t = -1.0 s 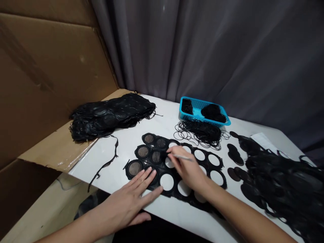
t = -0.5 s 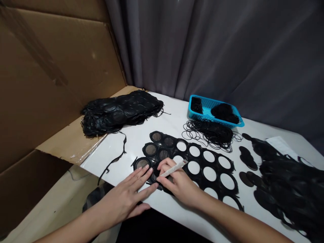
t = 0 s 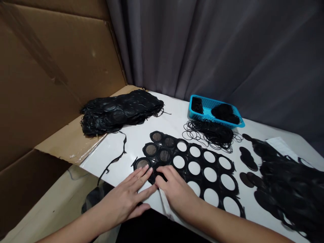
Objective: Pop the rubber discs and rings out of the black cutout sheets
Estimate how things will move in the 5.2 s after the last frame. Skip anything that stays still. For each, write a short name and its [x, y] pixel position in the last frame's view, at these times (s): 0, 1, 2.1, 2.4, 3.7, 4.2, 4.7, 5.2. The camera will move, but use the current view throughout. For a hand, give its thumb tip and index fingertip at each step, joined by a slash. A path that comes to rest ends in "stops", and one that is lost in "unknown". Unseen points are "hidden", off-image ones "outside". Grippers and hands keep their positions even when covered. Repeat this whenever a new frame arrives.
slim metal tweezers: [165, 201] [189, 148] [154, 164] [144, 193] [158, 154] [186, 132] [176, 151] [168, 179]
bunch of black rubber discs: hidden [167, 152] hidden hidden [146, 149] [168, 136] [161, 153] [160, 156]
left hand: [145, 200]/[158, 186] [144, 199]/[157, 188] [135, 190]/[141, 180] [134, 188]/[141, 181] [145, 169]/[149, 158] [146, 164]/[150, 158] [153, 172]/[161, 165] [152, 172]/[161, 164]
right hand: [161, 183]/[156, 186] [174, 149]/[171, 153] [141, 171]/[144, 176] [149, 170]/[140, 173] [150, 154]/[148, 157] [172, 132]/[170, 135] [165, 156]/[167, 161] [166, 160]/[160, 163]

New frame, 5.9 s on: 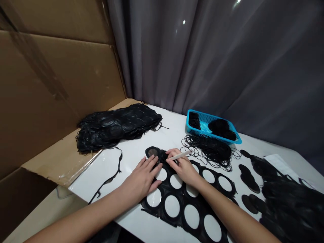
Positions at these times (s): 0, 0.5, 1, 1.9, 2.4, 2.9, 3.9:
slim metal tweezers: [179, 156] [180, 156] [183, 157] outside [176, 152] [176, 153] [163, 148]
bunch of black rubber discs: [163, 164] [166, 157] [166, 157] outside hidden hidden hidden
left hand: [160, 179]/[163, 165] [159, 181]/[163, 166] [159, 180]/[163, 164] [159, 175]/[162, 157] [158, 178]/[163, 164] [159, 178]/[163, 164] [156, 177]/[157, 165]
right hand: [168, 158]/[168, 164] [170, 155]/[168, 159] [172, 161]/[172, 165] outside [168, 158]/[169, 161] [167, 157]/[168, 161] [154, 153]/[154, 157]

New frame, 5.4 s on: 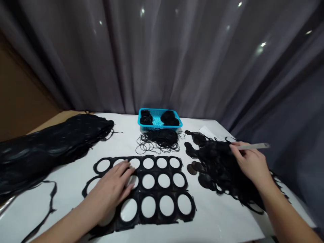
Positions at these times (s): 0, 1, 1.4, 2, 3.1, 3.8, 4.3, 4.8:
slim metal tweezers: [252, 146] [191, 162] [195, 154] [212, 167] [202, 193] [222, 194] [215, 223] [222, 200]
bunch of thin black rubber rings: hidden [177, 162] [186, 150] [192, 169] [182, 180] [195, 186] [187, 206] [202, 179]
left hand: [132, 183]/[135, 172] [173, 192]/[178, 176] [173, 189]/[177, 176] [171, 201]/[181, 191] [172, 209]/[182, 191] [175, 228]/[186, 209] [172, 237]/[186, 218] [170, 237]/[186, 221]
right hand: [234, 145]/[236, 151] [180, 163]/[182, 167] [191, 152]/[188, 154] [195, 166]/[197, 171] [186, 188]/[188, 193] [201, 190]/[207, 197] [193, 214]/[195, 220] [209, 187]/[205, 184]

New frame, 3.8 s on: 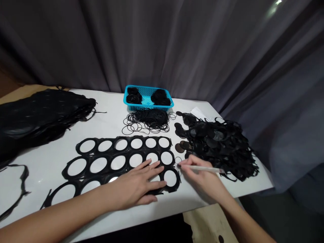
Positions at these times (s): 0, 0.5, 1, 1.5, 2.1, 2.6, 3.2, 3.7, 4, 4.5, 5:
slim metal tweezers: [201, 168] [193, 191] [202, 172] [179, 181] [176, 195] [181, 171] [169, 164] [166, 173] [167, 174] [181, 140] [165, 145]
bunch of thin black rubber rings: [178, 162] [170, 180] [186, 156] [156, 177] [153, 183] [168, 157] [151, 161] [151, 161] [150, 162] [169, 135] [150, 146]
left hand: [157, 198]/[168, 182] [154, 205]/[168, 189] [152, 206]/[167, 192] [136, 213]/[155, 191] [136, 214]/[154, 197] [135, 213]/[153, 197] [142, 194]/[151, 172] stops
right hand: [184, 165]/[188, 171] [175, 185]/[176, 190] [191, 163]/[188, 160] [162, 180]/[164, 185] [158, 191]/[160, 197] [174, 163]/[168, 162] [154, 167]/[154, 169] [154, 170]/[153, 174] [154, 170]/[154, 173] [172, 136]/[172, 138] [152, 148]/[155, 151]

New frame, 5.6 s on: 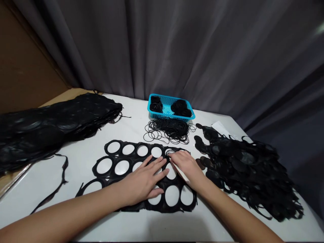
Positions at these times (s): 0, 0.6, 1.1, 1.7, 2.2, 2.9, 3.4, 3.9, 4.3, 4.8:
slim metal tweezers: [180, 171] [178, 148] [170, 157] [187, 140] [182, 160] [172, 188] [195, 149] [179, 202] [177, 223] [188, 155]
bunch of thin black rubber rings: [170, 153] [161, 150] [155, 153] [172, 141] [161, 159] [155, 172] [171, 150] [155, 197] [155, 199] [170, 153]
left hand: [162, 191]/[170, 172] [153, 177]/[155, 160] [151, 178]/[155, 161] [149, 179]/[154, 162] [147, 196]/[154, 179] [145, 200]/[155, 183] [145, 206]/[154, 187] [141, 232]/[152, 213] [141, 233]/[153, 215] [141, 236]/[153, 218]
right hand: [174, 160]/[169, 161] [164, 151]/[167, 154] [157, 159]/[158, 162] [178, 137]/[181, 141] [165, 163]/[169, 167] [157, 184]/[156, 188] [177, 147]/[180, 151] [161, 206]/[162, 211] [158, 214]/[160, 223] [175, 152]/[177, 157]

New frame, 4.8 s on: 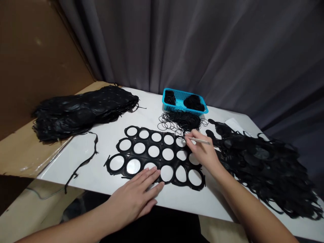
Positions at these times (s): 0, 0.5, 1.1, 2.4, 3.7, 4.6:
slim metal tweezers: [199, 140] [171, 171] [168, 200] [170, 154] [169, 137] [167, 112]
bunch of thin black rubber rings: [182, 138] [150, 170] [150, 171] [152, 153] [154, 137] [160, 118]
left hand: [154, 197]/[164, 186] [143, 203]/[153, 192] [143, 199]/[153, 192] [154, 188]/[155, 168] [154, 165]/[155, 152] [152, 169]/[155, 152]
right hand: [186, 137]/[188, 141] [155, 176]/[158, 180] [153, 189]/[149, 190] [157, 157]/[158, 159] [158, 140]/[159, 142] [165, 112]/[164, 114]

